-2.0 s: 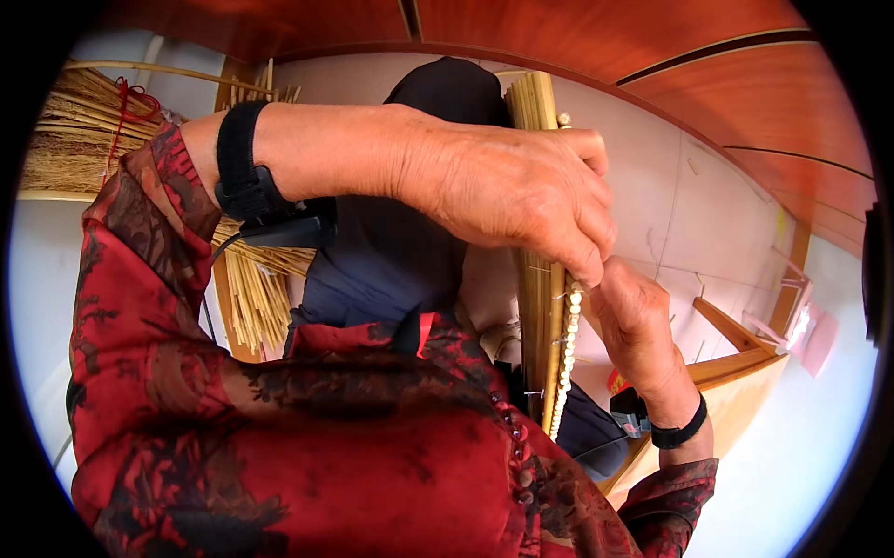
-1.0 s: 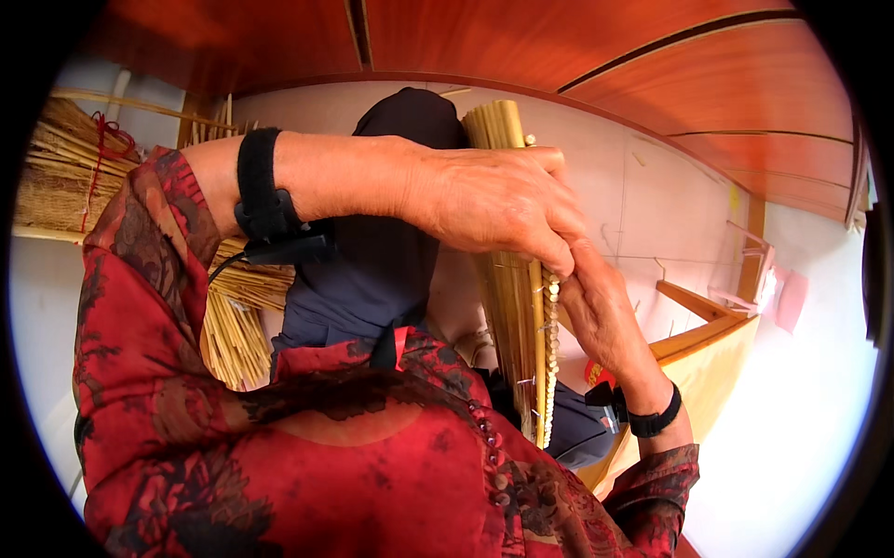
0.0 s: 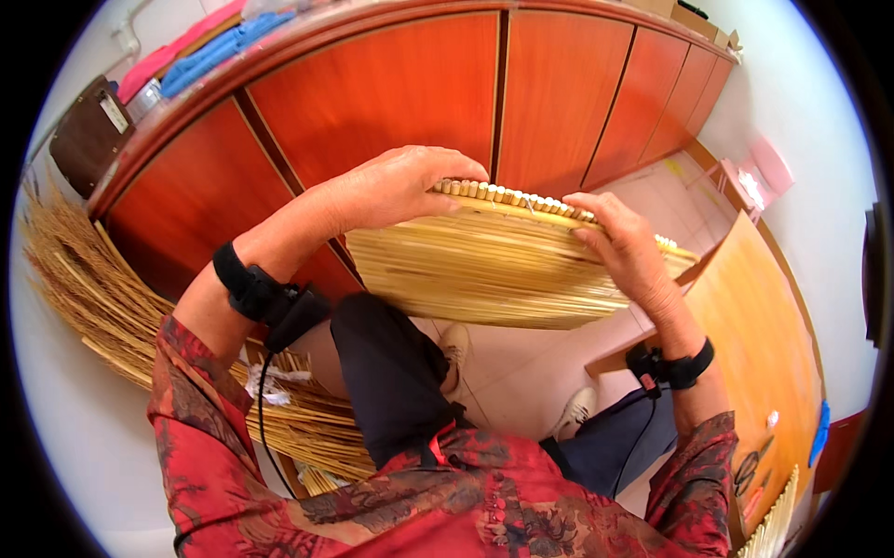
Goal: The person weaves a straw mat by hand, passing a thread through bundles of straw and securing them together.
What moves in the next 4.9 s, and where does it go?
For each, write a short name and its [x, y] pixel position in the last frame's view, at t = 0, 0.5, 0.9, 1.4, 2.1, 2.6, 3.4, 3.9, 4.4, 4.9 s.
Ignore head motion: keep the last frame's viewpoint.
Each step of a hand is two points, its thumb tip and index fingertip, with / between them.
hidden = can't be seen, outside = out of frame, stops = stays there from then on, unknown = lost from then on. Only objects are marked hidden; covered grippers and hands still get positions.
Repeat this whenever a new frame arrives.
woven straw mat: [496, 262] [516, 254] [500, 254] [482, 251] [499, 258] [531, 268] [528, 271] [519, 283] [529, 277] [522, 276]
needle with white thread: hidden hidden hidden hidden [562, 249] [526, 263] [495, 273] [511, 290] [498, 287] [517, 282]
left hand: [456, 206]/[478, 179] [460, 208]/[472, 190] [456, 213]/[467, 195] [455, 211]/[460, 194] [462, 225]/[463, 208] [488, 256]/[490, 236] [477, 270]/[477, 246] [475, 280]/[477, 255] stops
right hand: [580, 232]/[572, 199] [572, 171]/[557, 150] [492, 221]/[491, 207] [466, 212]/[467, 207] [677, 225]/[662, 239] [527, 277]/[534, 267] [505, 265]/[496, 277] [533, 304]/[522, 312] [524, 289]/[506, 305] [552, 275]/[533, 290]

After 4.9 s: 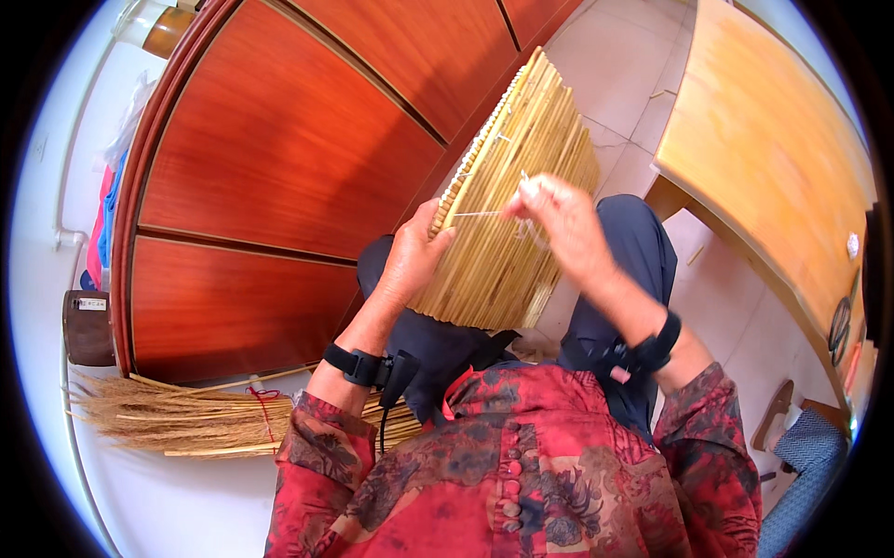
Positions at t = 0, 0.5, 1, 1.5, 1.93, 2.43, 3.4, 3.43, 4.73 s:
woven straw mat: [510, 195] [513, 202] [505, 197] [504, 193] [507, 190] [514, 184] [526, 205] [527, 204] [536, 214]
needle with white thread: [489, 213] [473, 233] [460, 229] [460, 221] [466, 219] [477, 224] [489, 258] [486, 258] [497, 283]
left hand: [457, 233]/[447, 201] [450, 247]/[439, 206] [448, 249]/[439, 211] [452, 240]/[446, 200] [456, 242]/[447, 203] [463, 248]/[450, 205] [477, 280]/[468, 235] [473, 280]/[464, 235] [482, 315]/[474, 263]
right hand: [526, 183]/[517, 211] [488, 255]/[482, 265] [473, 231]/[473, 225] [475, 231]/[468, 224] [482, 227]/[469, 224] [492, 228]/[484, 226] [508, 268]/[498, 259] [508, 268]/[500, 259] [516, 281]/[508, 281]

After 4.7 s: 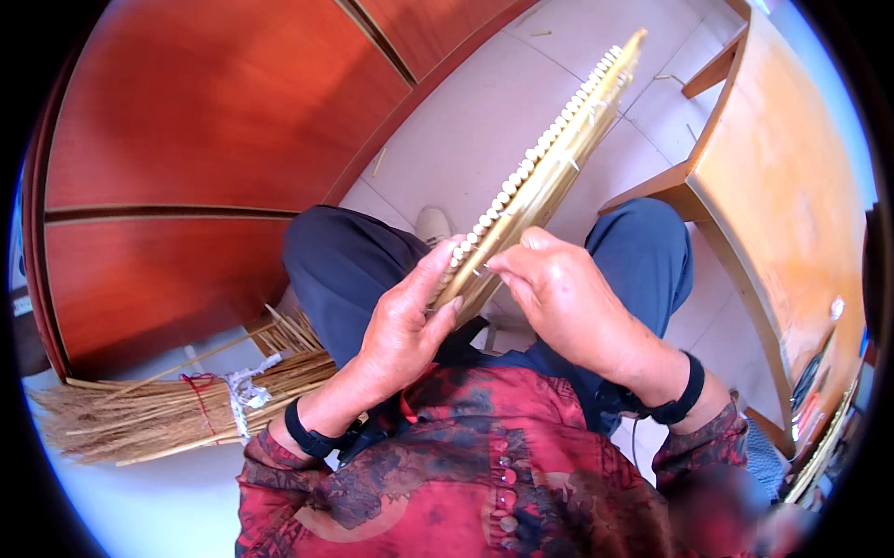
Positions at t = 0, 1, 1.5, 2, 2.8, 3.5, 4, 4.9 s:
woven straw mat: [541, 188] [560, 202] [504, 192] [501, 193] [527, 179] [516, 175] [532, 173] [513, 178]
needle with white thread: [482, 271] [508, 284] [459, 239] [463, 232] [466, 211] [466, 216] [476, 208] [474, 212]
left hand: [456, 303]/[454, 239] [471, 309]/[477, 249] [432, 266]/[426, 200] [416, 277]/[412, 215] [442, 258]/[442, 188] [429, 262]/[435, 201] [457, 263]/[452, 191] [435, 257]/[432, 188]
right hand: [507, 272]/[495, 269] [544, 291]/[531, 275] [488, 259]/[491, 257] [489, 261]/[481, 261] [483, 226]/[482, 221] [489, 238]/[486, 234] [498, 197]/[483, 206] [497, 234]/[494, 230]

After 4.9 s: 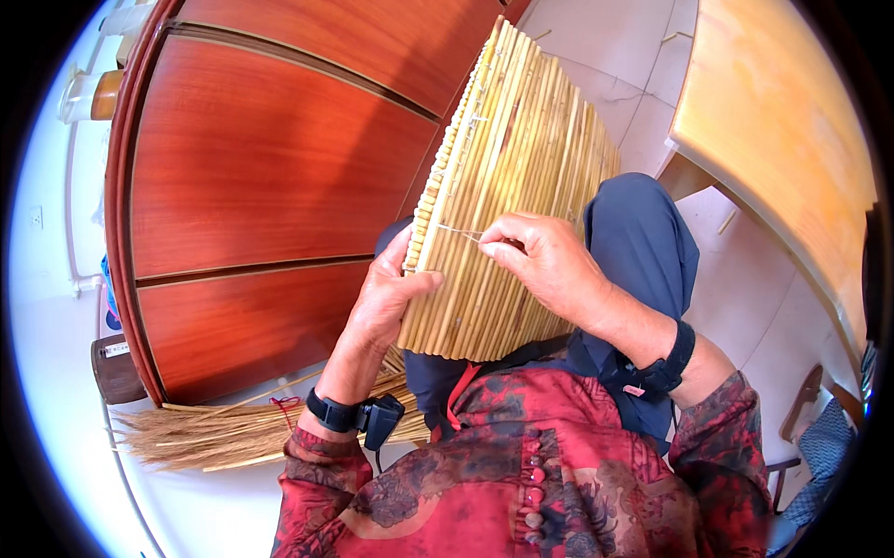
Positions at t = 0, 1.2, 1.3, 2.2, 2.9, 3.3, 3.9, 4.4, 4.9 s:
woven straw mat: [503, 193] [505, 190] [512, 191] [536, 224] [538, 222] [545, 221] [540, 222] [549, 226] [553, 211]
needle with white thread: [464, 233] [474, 242] [485, 248] [535, 292] [540, 291] [544, 291] [537, 291] hidden hidden
left hand: [443, 277]/[438, 219] [465, 295]/[456, 238] [471, 303]/[463, 241] [503, 340]/[495, 279] [505, 339]/[505, 275] [506, 343]/[508, 278] [502, 338]/[504, 276] [510, 343]/[517, 281] [512, 336]/[518, 274]
right hand: [486, 248]/[489, 244] [484, 254]/[487, 247] [491, 259]/[493, 253] [560, 313]/[545, 301] [570, 315]/[555, 299] [568, 317]/[554, 300] [560, 309]/[550, 296] [547, 298]/[555, 299] [550, 282]/[558, 283]

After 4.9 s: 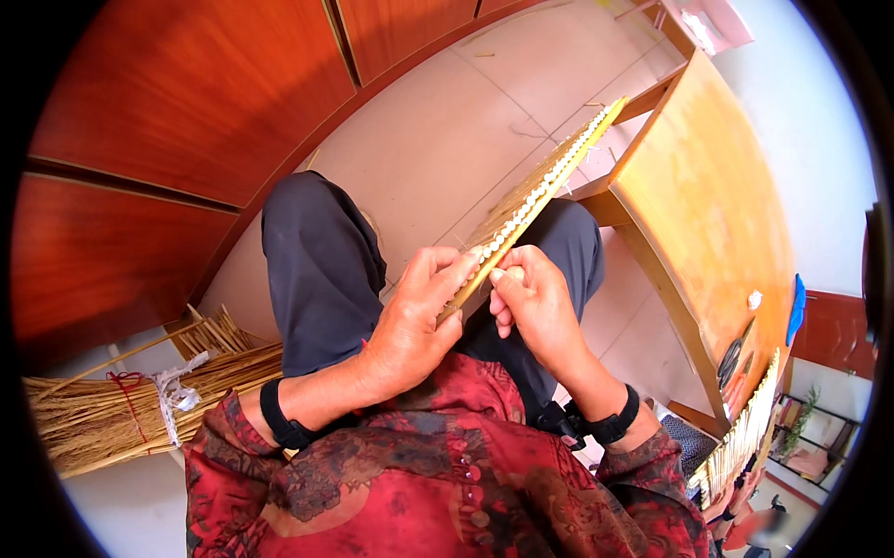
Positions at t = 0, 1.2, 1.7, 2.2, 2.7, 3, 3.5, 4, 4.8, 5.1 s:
woven straw mat: [528, 209] [428, 223] [402, 161] [340, 270] [354, 275] [352, 269] [354, 267] [349, 264] [370, 287] [359, 289]
needle with white thread: hidden [356, 317] [356, 317] [356, 317] [356, 317] [356, 317] [341, 327] [337, 323] [421, 242] [417, 234]
left hand: [449, 316]/[480, 256] [364, 207]/[433, 142] [271, 144]/[300, 87] [271, 317]/[277, 295] [317, 344]/[330, 323] [311, 346]/[324, 322] [320, 346]/[334, 328] [324, 352]/[339, 333] [326, 336]/[338, 323] [318, 335]/[328, 322]
right hand: [494, 270]/[496, 273] [504, 171]/[499, 137] [457, 132]/[462, 91] [401, 336]/[381, 303] [419, 375]/[410, 349] [397, 332]/[394, 322] [352, 322]/[353, 319] [344, 324]/[349, 321] [508, 79]/[490, 93] outside/[536, 0]

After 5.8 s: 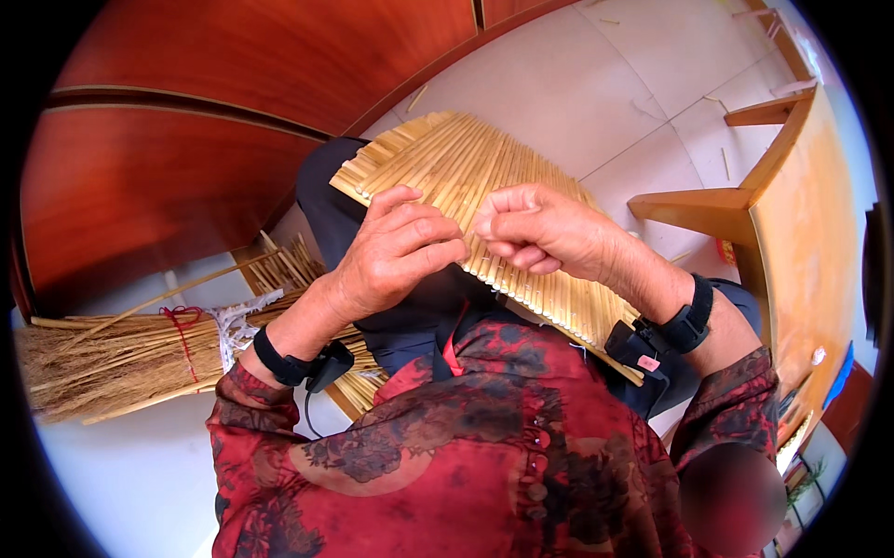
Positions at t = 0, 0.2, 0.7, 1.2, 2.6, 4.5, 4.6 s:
needle with white thread: [472, 234] [479, 233] [519, 125] [508, 186] [474, 252] [483, 238] [483, 238]
left hand: [442, 258]/[459, 250] [439, 256]/[456, 247] [440, 257]/[462, 243] [439, 277]/[453, 263] [426, 252]/[446, 241] [433, 247]/[438, 222] [433, 248]/[438, 222]
right hand: [475, 226]/[477, 243] [486, 220]/[496, 239] [578, 51]/[558, 68] [533, 45]/[536, 78] [492, 260]/[487, 251] [516, 260]/[481, 242] [517, 260]/[480, 242]

